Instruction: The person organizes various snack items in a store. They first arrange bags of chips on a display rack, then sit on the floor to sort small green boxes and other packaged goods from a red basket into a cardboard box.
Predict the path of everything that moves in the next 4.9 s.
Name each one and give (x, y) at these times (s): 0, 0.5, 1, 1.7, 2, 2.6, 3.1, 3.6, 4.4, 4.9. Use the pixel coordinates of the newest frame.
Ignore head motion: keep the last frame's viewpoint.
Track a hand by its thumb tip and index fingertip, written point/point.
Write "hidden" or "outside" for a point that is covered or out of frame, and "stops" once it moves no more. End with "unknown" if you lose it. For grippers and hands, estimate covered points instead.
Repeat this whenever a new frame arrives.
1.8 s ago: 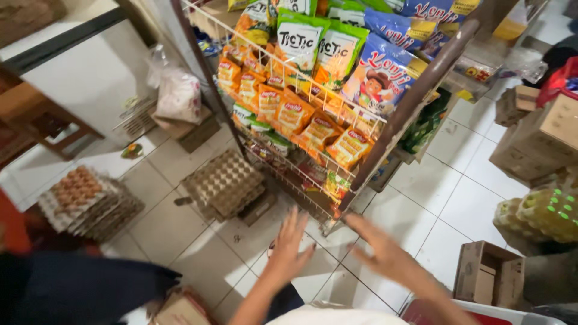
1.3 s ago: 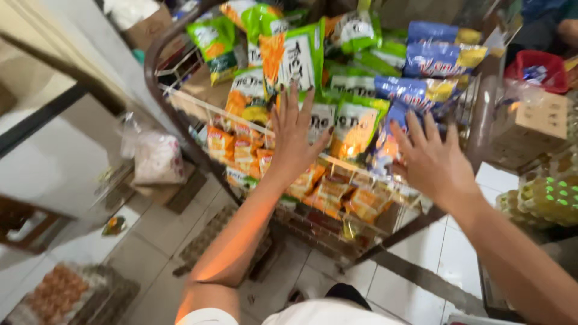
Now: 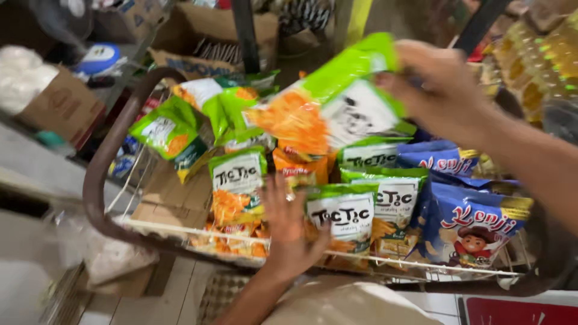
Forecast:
green TicTic snack bag: (330, 104) (403, 228) (403, 217) stops
green TicTic snack bag: (343, 95) (343, 95) (343, 95) (320, 94) (360, 99) (254, 222) stops
green TicTic snack bag: (224, 108) (224, 108) (224, 108) (224, 108) (224, 108) (224, 108) (183, 107) (246, 147) (238, 156) (238, 156)
green TicTic snack bag: (170, 135) (170, 135) (170, 135) (170, 135) (170, 135) (170, 135) (170, 135) (170, 135) (178, 134) (200, 137)
left hand: (328, 217)/(302, 182) (326, 213)/(306, 173) (328, 215)/(305, 171) (315, 201)/(279, 164) (246, 188)/(226, 169) (227, 163)/(221, 152) (226, 171)/(222, 165) (207, 162)/(198, 163) (171, 153)/(153, 141) (212, 170)/(195, 144)
right hand: (384, 82)/(381, 67) (399, 209)/(388, 190) (364, 258)/(336, 227) (342, 97)/(358, 77) (378, 98)/(365, 53) (246, 161)/(217, 131) (220, 108)/(195, 70) (240, 136)/(232, 124) (220, 124)/(209, 117) (214, 146)/(185, 117)

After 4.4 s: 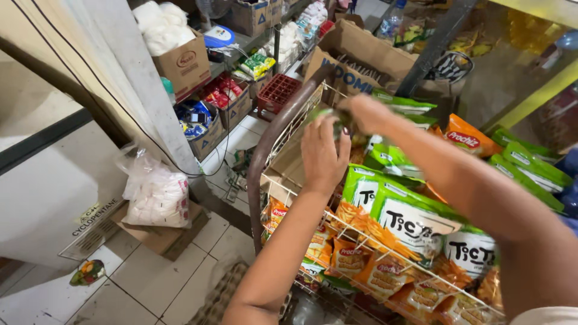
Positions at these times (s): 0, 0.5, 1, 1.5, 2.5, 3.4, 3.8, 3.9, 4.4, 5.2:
green TicTic snack bag: (327, 120) (375, 130) (508, 136) (555, 246) (532, 199) hidden hidden hidden hidden hidden
left hand: (345, 133)/(335, 118) (360, 162)/(356, 135) (376, 173)/(371, 133) (454, 225)/(470, 196) (494, 298)/(502, 260) outside outside outside outside (56, 306)/(58, 275)
right hand: (351, 126)/(343, 116) (404, 142)/(399, 109) (529, 163)/(537, 137) outside (502, 253)/(543, 223) unknown

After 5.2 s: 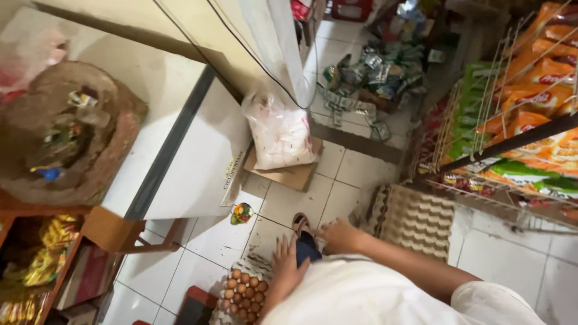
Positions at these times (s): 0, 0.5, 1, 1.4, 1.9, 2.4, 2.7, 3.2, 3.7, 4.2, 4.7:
left hand: (309, 259)/(293, 235) (316, 184)/(317, 160) (359, 99)/(360, 78) (373, 47)/(371, 31) outside outside outside outside outside outside outside
right hand: (326, 249)/(311, 228) (333, 191)/(337, 172) (366, 84)/(367, 73) (387, 45)/(386, 32) (383, 22)/(386, 11) outside outside outside outside outside outside

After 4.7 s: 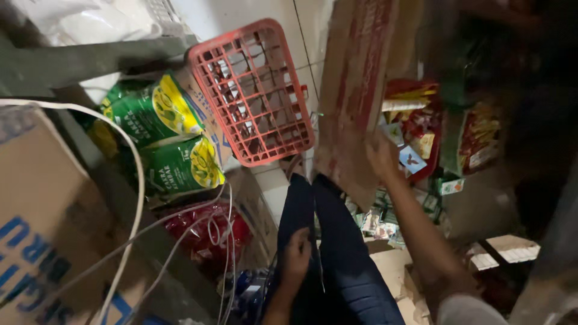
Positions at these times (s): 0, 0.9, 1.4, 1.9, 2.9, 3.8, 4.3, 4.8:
flattened Tango cardboard: (359, 95) (266, 101) (265, 92) (265, 92) (265, 92) (265, 92) (281, 124) (316, 153)
left hand: (308, 240)/(305, 227) (316, 244)/(310, 224) (342, 261)/(338, 239) outside/(540, 302) outside (364, 218)/(363, 207) (363, 181)/(364, 182) (386, 182)/(389, 185)
right hand: (368, 144)/(371, 136) (323, 169)/(332, 148) (390, 236)/(393, 212) (495, 271)/(507, 246) (577, 236)/(576, 226) (351, 250)/(351, 247) (357, 249)/(358, 251) (361, 259)/(367, 266)

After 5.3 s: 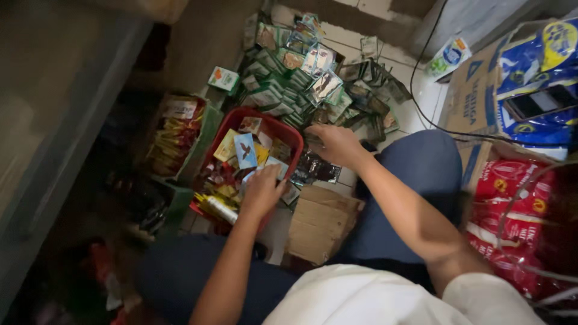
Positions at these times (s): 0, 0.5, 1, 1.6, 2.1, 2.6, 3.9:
dark foil sachets: (321, 168) (321, 168) (321, 168) (321, 168) (321, 168) (329, 175) (329, 150)
left hand: (286, 182)/(279, 168) (280, 206)/(272, 197) (287, 211)/(276, 195) (315, 209)/(307, 199) (305, 194)/(303, 182) (280, 188)/(270, 176) (249, 167)/(240, 157)
right hand: (313, 145)/(309, 130) (324, 160)/(325, 151) (332, 168)/(335, 162) (324, 152)/(331, 149) (334, 159)/(333, 153) (321, 166)/(304, 157) (326, 141)/(320, 131)

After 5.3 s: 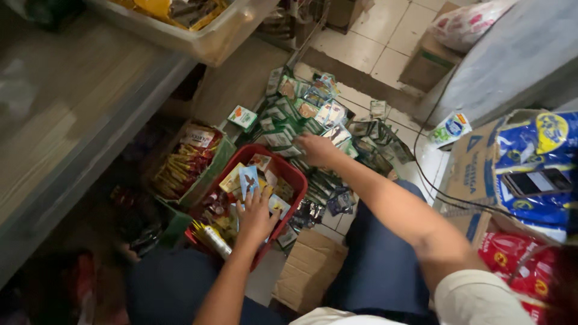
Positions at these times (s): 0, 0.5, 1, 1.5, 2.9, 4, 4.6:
stack of green and white sachets: (280, 138) (280, 138) (276, 143) (268, 158) (286, 189) stops
left hand: (278, 213)/(266, 186) (280, 216)/(267, 194) (282, 220)/(270, 204) (272, 209)/(252, 191) (282, 228)/(273, 206) (219, 191)/(183, 179) (230, 192)/(198, 179)
right hand: (301, 159)/(295, 140) (289, 154)/(296, 117) (284, 142)/(288, 130) (283, 151)/(286, 147) (289, 153)/(288, 130) (217, 125)/(213, 117) (208, 91)/(212, 86)

